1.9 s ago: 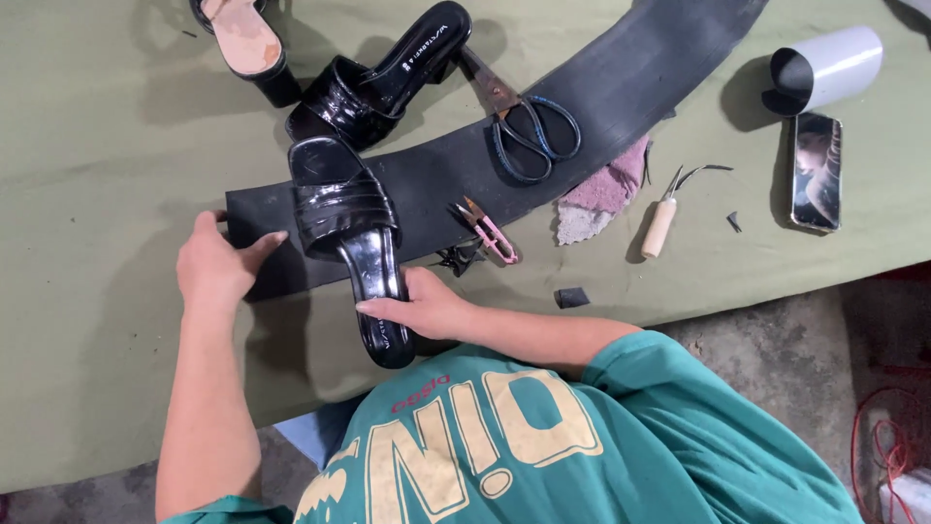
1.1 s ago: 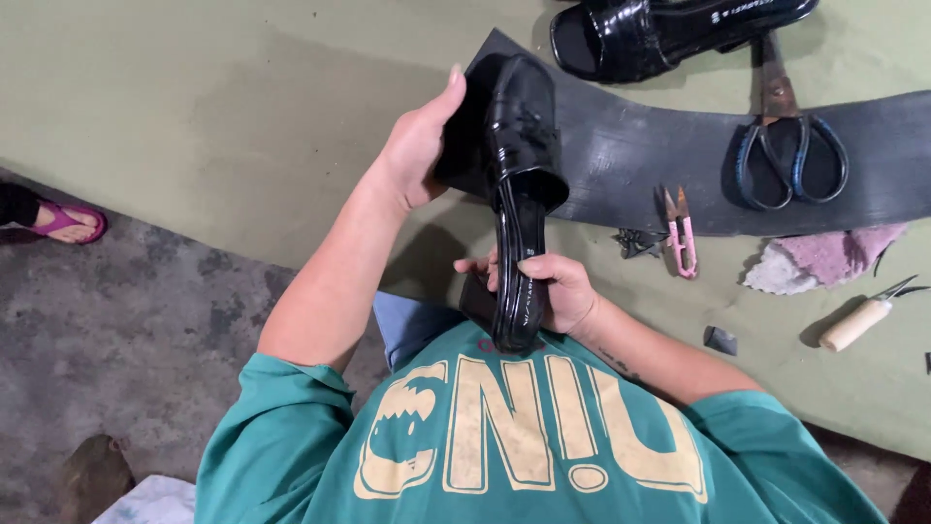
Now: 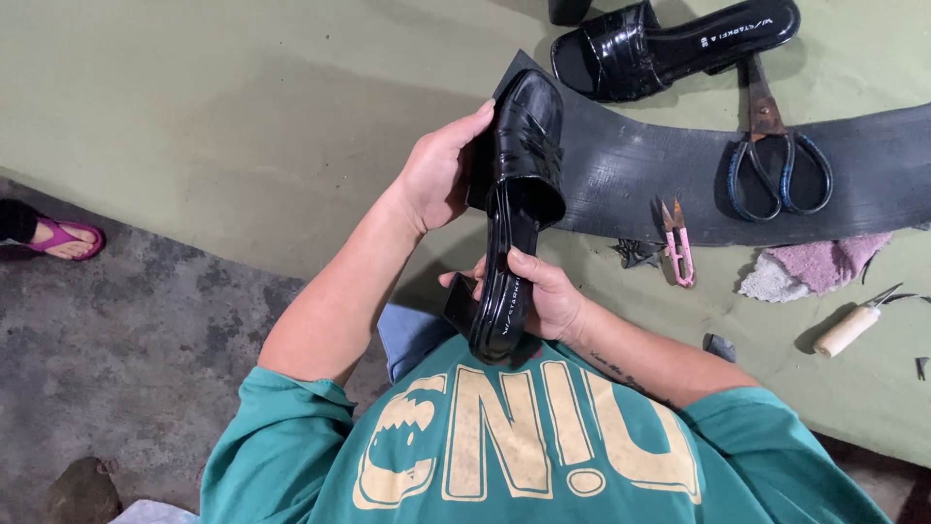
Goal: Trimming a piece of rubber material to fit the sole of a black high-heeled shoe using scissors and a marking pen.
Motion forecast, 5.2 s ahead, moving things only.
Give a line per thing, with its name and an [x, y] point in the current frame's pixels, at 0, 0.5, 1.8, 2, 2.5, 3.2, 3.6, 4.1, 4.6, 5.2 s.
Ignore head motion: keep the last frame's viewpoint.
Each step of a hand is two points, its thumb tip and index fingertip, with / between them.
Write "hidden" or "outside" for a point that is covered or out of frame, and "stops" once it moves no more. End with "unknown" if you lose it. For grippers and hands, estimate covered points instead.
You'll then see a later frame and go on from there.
black high-heeled sandal: [516, 211] [516, 205] [470, 197] [469, 196] [460, 200] [474, 200] [468, 203] [463, 201] [464, 202] [463, 208]
long black rubber strip: [695, 183] [688, 184] [690, 179] [688, 178] [662, 193] [715, 190] stops
large scissors with dark blue handles: [770, 138] [770, 138] [770, 138] [769, 142] [768, 172] [565, 355] [569, 363] [537, 333] [528, 326] [522, 318]
left hand: [494, 107]/[521, 124] [486, 75]/[545, 130] [477, 149]/[474, 135] [475, 146]/[474, 127] [472, 151]/[476, 135] [479, 149]/[475, 136] [473, 151]/[473, 145] stops
right hand: [506, 250]/[473, 268] [519, 241]/[488, 268] [719, 181]/[739, 165] [755, 184]/[783, 167] [774, 189]/[816, 187] [605, 378]/[535, 388] [604, 369]/[547, 408] [574, 340]/[505, 372] [557, 322]/[497, 351] [547, 312]/[495, 344]

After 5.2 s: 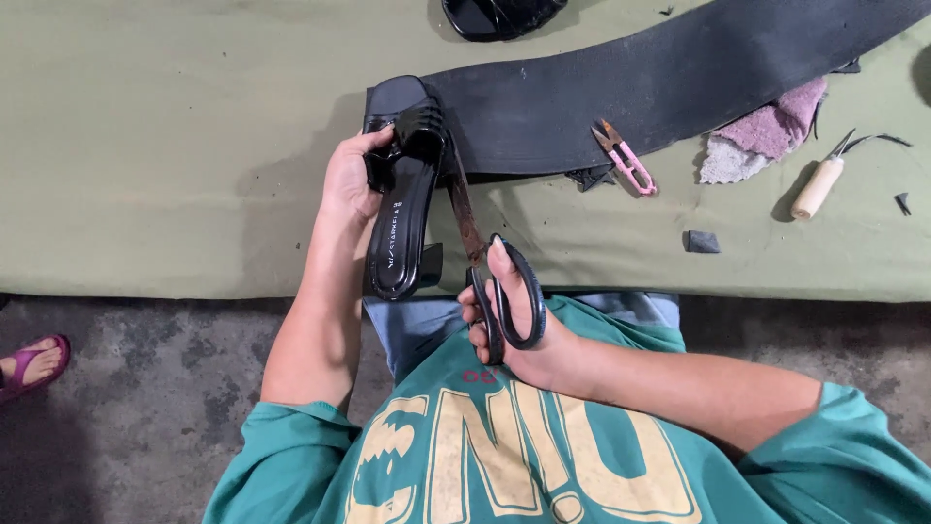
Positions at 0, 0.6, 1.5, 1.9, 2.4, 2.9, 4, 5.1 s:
large scissors with dark blue handles: [480, 259] [470, 238] [467, 231] [467, 228] [465, 230] [462, 233] [462, 212] [460, 204]
right hand: [499, 241]/[464, 297] [481, 221]/[454, 273] [472, 222]/[452, 274] [480, 218]/[451, 268] [473, 223]/[452, 273] [452, 236]/[454, 274] [462, 213]/[451, 261] [451, 202]/[447, 248]

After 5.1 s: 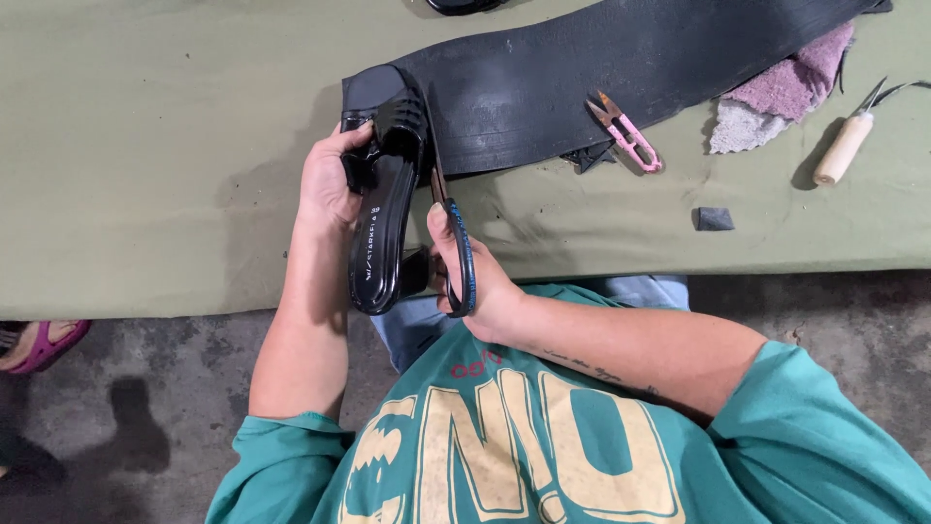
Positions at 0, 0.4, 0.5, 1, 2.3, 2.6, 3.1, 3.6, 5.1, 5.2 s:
long black rubber strip: [628, 70] [632, 70] [632, 72] [615, 84] [617, 81] [619, 73] [622, 73] stops
large scissors with dark blue handles: [444, 207] [447, 205] [446, 206] [446, 210] [442, 201] [441, 192] [439, 184] [436, 157] stops
right hand: [435, 205]/[437, 251] [450, 209]/[430, 250] [450, 211]/[428, 250] [470, 206]/[422, 254] [433, 207]/[429, 249] [431, 195]/[425, 242] [430, 188]/[430, 236] [438, 150]/[419, 215] stops

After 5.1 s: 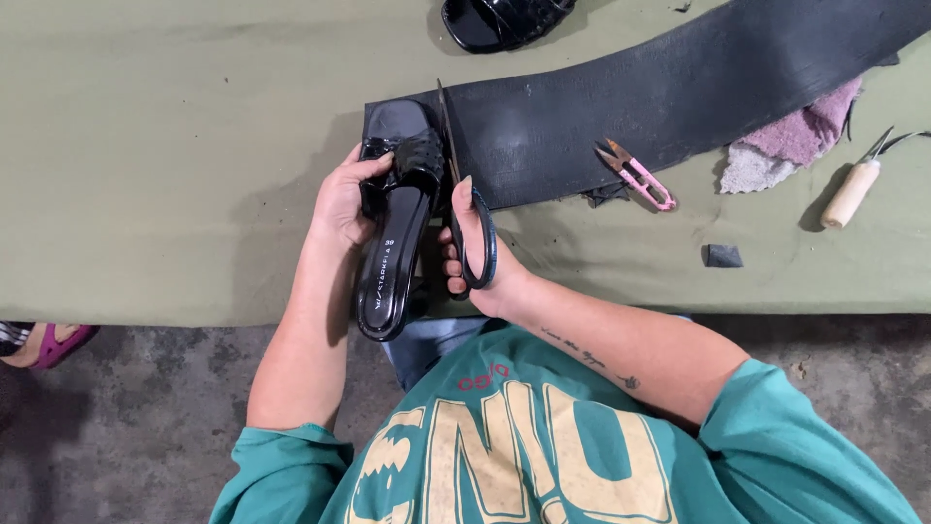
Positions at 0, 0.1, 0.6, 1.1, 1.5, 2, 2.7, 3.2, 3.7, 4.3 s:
black high-heeled sandal: [396, 215] [395, 214] [401, 212] [399, 212] [400, 214] [396, 213] [389, 208] [358, 126] [495, 124] [537, 162]
long black rubber strip: [647, 109] [646, 107] [639, 109] [637, 101] [641, 101] [655, 95] [687, 80] stops
large scissors with dark blue handles: [458, 186] [459, 185] [459, 175] [463, 178] [460, 162] [464, 160] [487, 171] [590, 183] [604, 195] [604, 195]
small black rubber sole piece: hidden hidden hidden hidden hidden hidden [382, 89] [334, 79] [497, 24] [518, 84]
left hand: [402, 158]/[391, 133] [402, 157]/[391, 133] [399, 160]/[388, 134] [397, 158]/[385, 128] [397, 159]/[385, 128] [400, 158]/[388, 126] [381, 152]/[369, 123] [306, 71]/[297, 25] [474, 104]/[441, 43] [472, 124]/[514, 85]
right hand: [469, 179]/[442, 236] [467, 181]/[445, 236] [473, 164]/[444, 228] [463, 184]/[453, 235] [475, 161]/[448, 224] [483, 154]/[446, 219] [486, 199]/[492, 235] [607, 214]/[623, 176] [531, 97]/[529, 21] [572, 100]/[559, 78]

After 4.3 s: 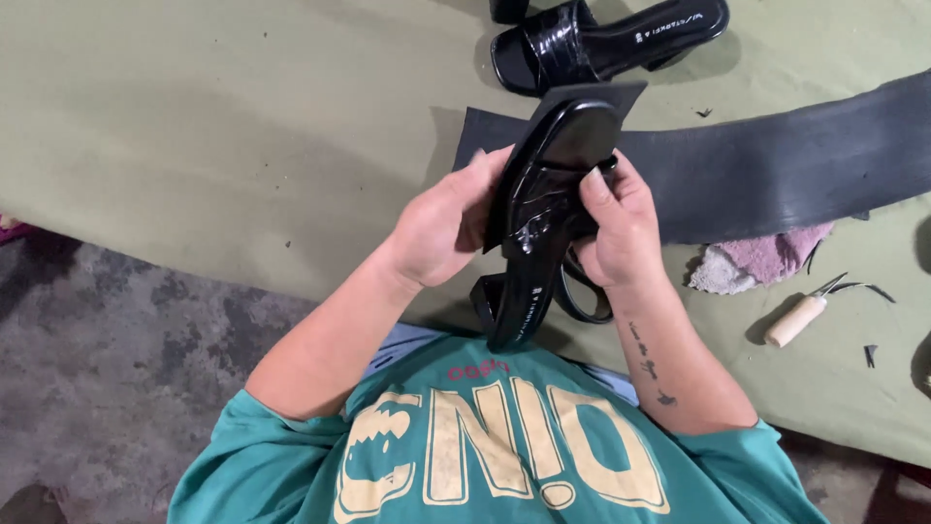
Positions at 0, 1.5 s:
black high-heeled sandal: [541, 218] [502, 229]
small black rubber sole piece: [545, 146] [507, 158]
left hand: [495, 170]/[542, 148] [478, 220]/[479, 183]
right hand: [588, 173]/[582, 149] [520, 213]/[541, 171]

